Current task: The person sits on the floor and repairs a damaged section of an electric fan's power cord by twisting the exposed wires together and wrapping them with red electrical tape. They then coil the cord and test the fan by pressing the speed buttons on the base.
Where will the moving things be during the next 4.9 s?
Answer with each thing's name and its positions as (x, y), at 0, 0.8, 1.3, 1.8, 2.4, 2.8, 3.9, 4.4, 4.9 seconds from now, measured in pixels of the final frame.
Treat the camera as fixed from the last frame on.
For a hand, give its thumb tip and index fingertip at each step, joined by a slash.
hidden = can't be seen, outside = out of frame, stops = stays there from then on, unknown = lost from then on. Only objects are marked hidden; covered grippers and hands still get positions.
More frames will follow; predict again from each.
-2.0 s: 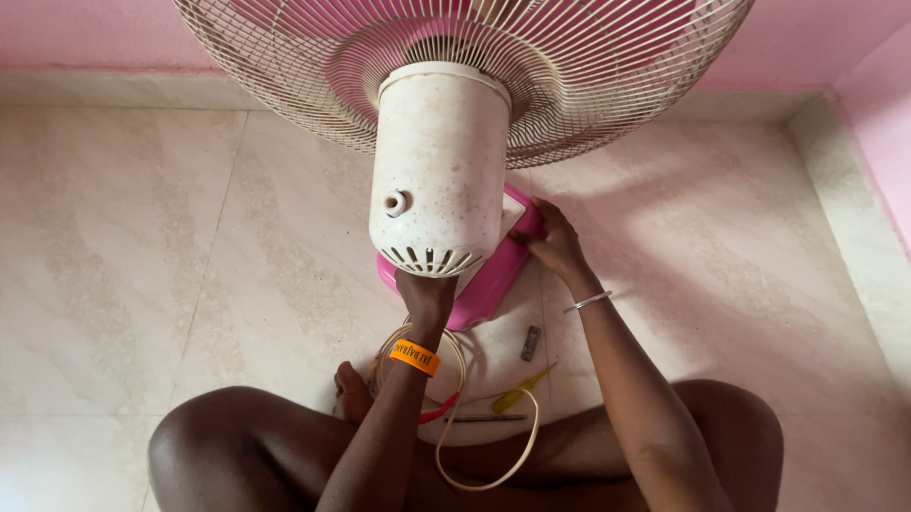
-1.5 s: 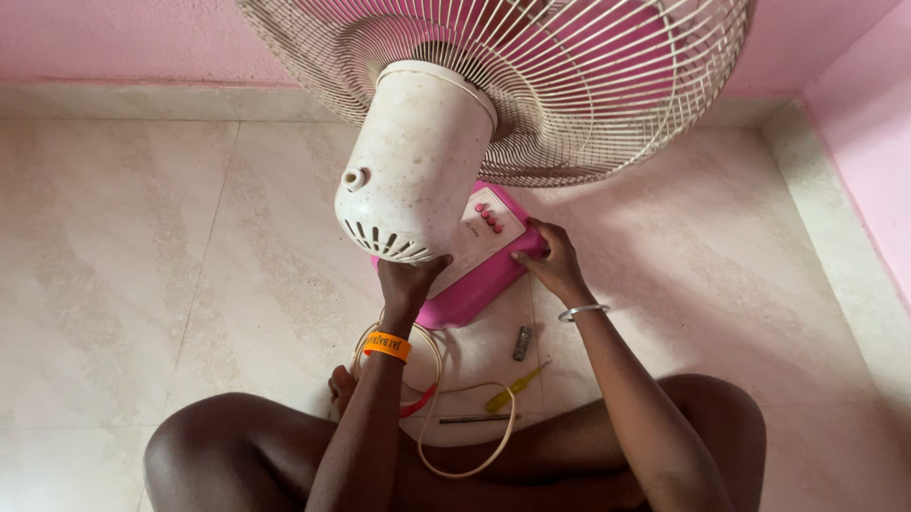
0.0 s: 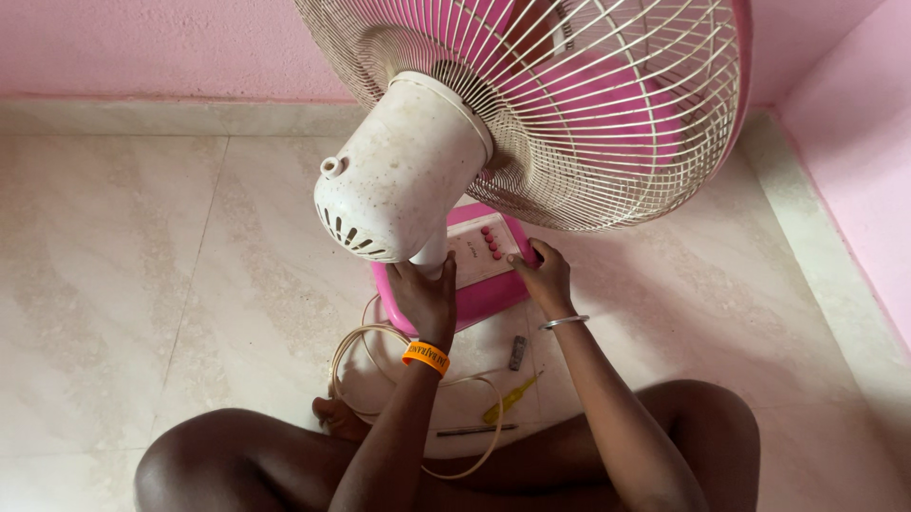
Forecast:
left hand: (455, 255)/(403, 241) (449, 250)/(409, 237) (446, 247)/(404, 229) (448, 241)/(403, 215) (444, 237)/(405, 209) (442, 239)/(406, 207) (424, 294)/(379, 289) (406, 294)/(376, 288) (401, 290)/(385, 292)
right hand: (508, 258)/(523, 246) (510, 266)/(531, 248) (506, 274)/(530, 254) (507, 279)/(532, 260) (507, 287)/(529, 270) (502, 292)/(526, 277) (511, 260)/(523, 246) (510, 262)/(523, 245) (492, 282)/(499, 257)

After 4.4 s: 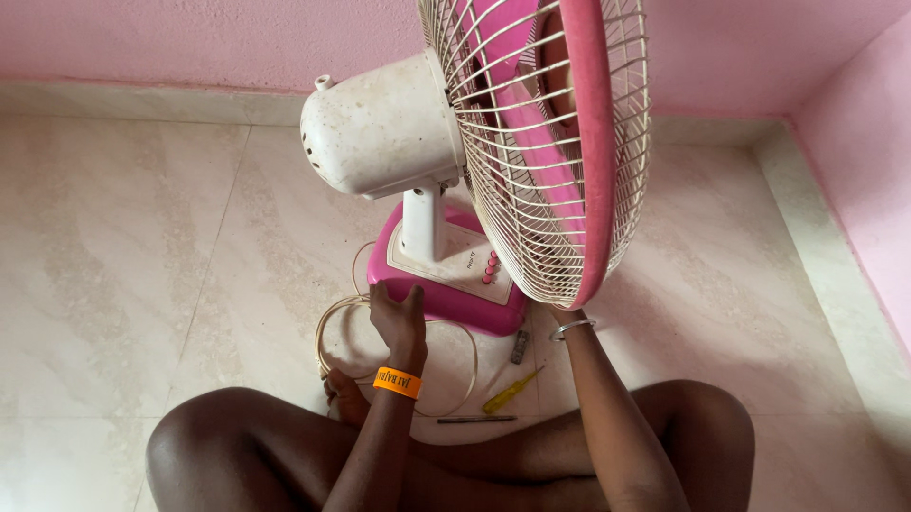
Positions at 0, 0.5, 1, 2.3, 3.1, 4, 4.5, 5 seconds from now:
left hand: (416, 286)/(388, 279) (411, 282)/(396, 283) (403, 273)/(387, 272) (410, 253)/(392, 235) (445, 286)/(412, 271) (428, 276)/(417, 260) (425, 276)/(420, 265) (430, 272)/(421, 252)
right hand: (518, 262)/(532, 246) (499, 280)/(508, 256) (506, 287)/(520, 262) (502, 287)/(517, 271) (512, 282)/(522, 269) (500, 304)/(532, 281) (491, 308)/(532, 289) (486, 312)/(533, 298)

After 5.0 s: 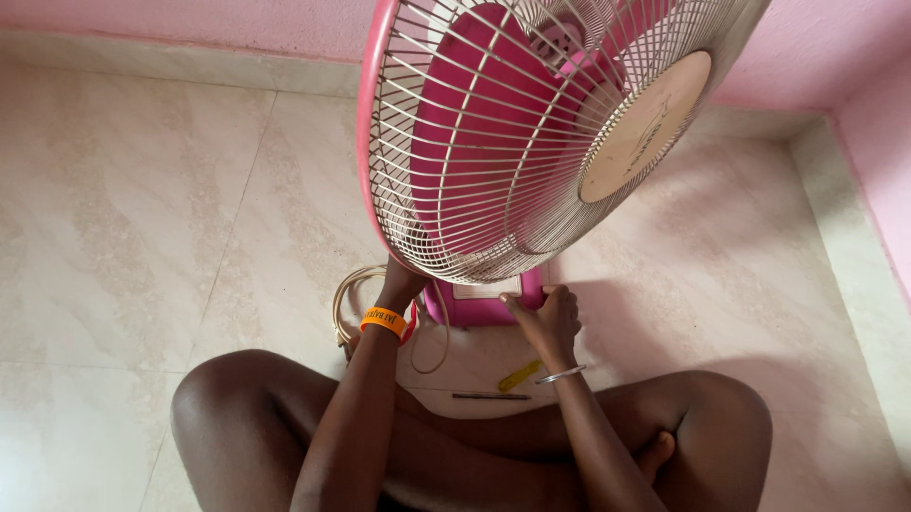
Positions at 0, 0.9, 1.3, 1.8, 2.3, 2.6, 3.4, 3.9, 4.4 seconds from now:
right hand: (501, 301)/(548, 289) (475, 303)/(496, 274) (479, 300)/(469, 263) (455, 307)/(466, 271) (445, 306)/(466, 263) (451, 308)/(479, 273) (447, 307)/(480, 278) (464, 311)/(489, 267) (462, 312)/(488, 267)

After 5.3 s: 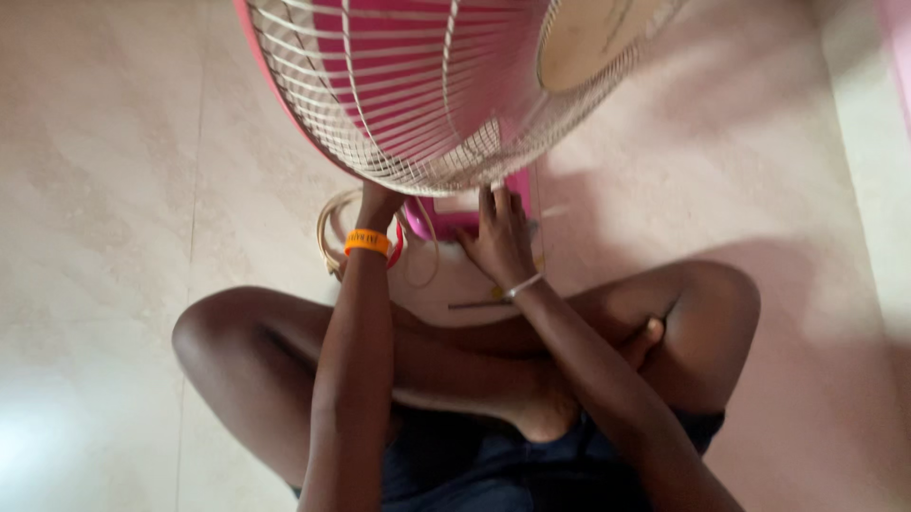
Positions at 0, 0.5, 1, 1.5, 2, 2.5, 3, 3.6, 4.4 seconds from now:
pink and white table fan: (448, 64) (450, 62) (469, 23) (479, 15) (469, 23) (466, 16) (464, 19) (468, 27) (477, 25)
right hand: (459, 233)/(484, 179) (457, 231)/(485, 180) (460, 234)/(486, 178) (457, 237)/(485, 186) (458, 241)/(484, 182) (457, 230)/(473, 183) (456, 237)/(471, 184) (456, 239)/(472, 196) (453, 239)/(467, 194)

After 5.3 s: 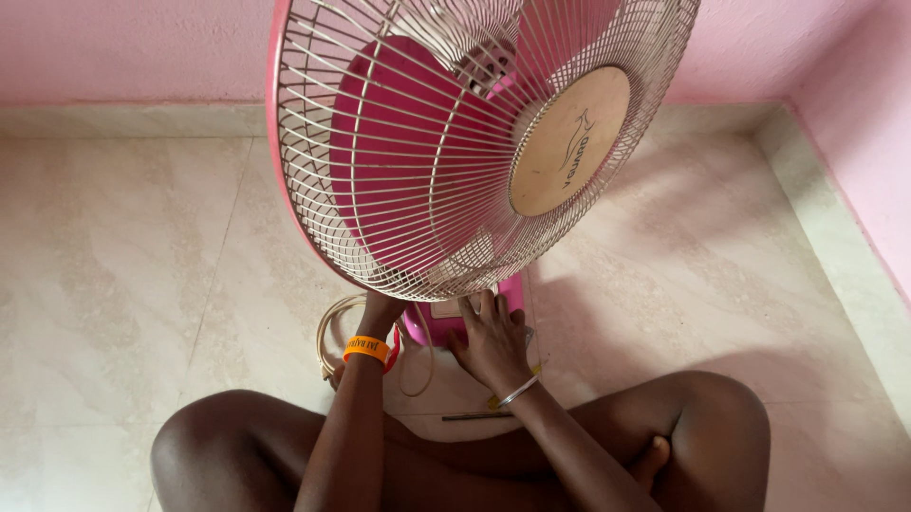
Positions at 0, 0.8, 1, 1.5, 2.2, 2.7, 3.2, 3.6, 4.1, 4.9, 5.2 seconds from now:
left hand: (415, 276)/(413, 266) (417, 279)/(411, 267) (417, 277)/(413, 265) (419, 274)/(417, 264) (390, 307)/(385, 261) (381, 296)/(377, 257) (357, 284)/(360, 250) (365, 280)/(363, 248) (365, 284)/(363, 254) stops
right hand: (448, 340)/(462, 294) (449, 339)/(450, 293) (447, 341)/(449, 292) (477, 300)/(482, 296) (676, 109)/(663, 99) (701, 91)/(680, 82) (708, 114)/(674, 95) (719, 83)/(703, 68) outside outside outside

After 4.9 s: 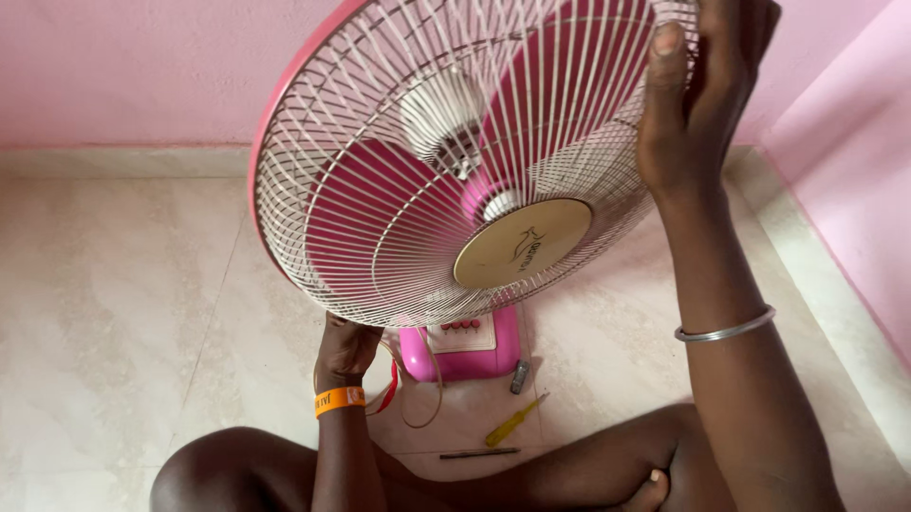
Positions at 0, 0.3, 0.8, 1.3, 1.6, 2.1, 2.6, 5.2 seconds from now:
right hand: (667, 39)/outside (665, 53)/outside (667, 132)/(698, 32) (669, 133)/(702, 36) (650, 105)/(679, 10) (627, 13)/outside outside unknown

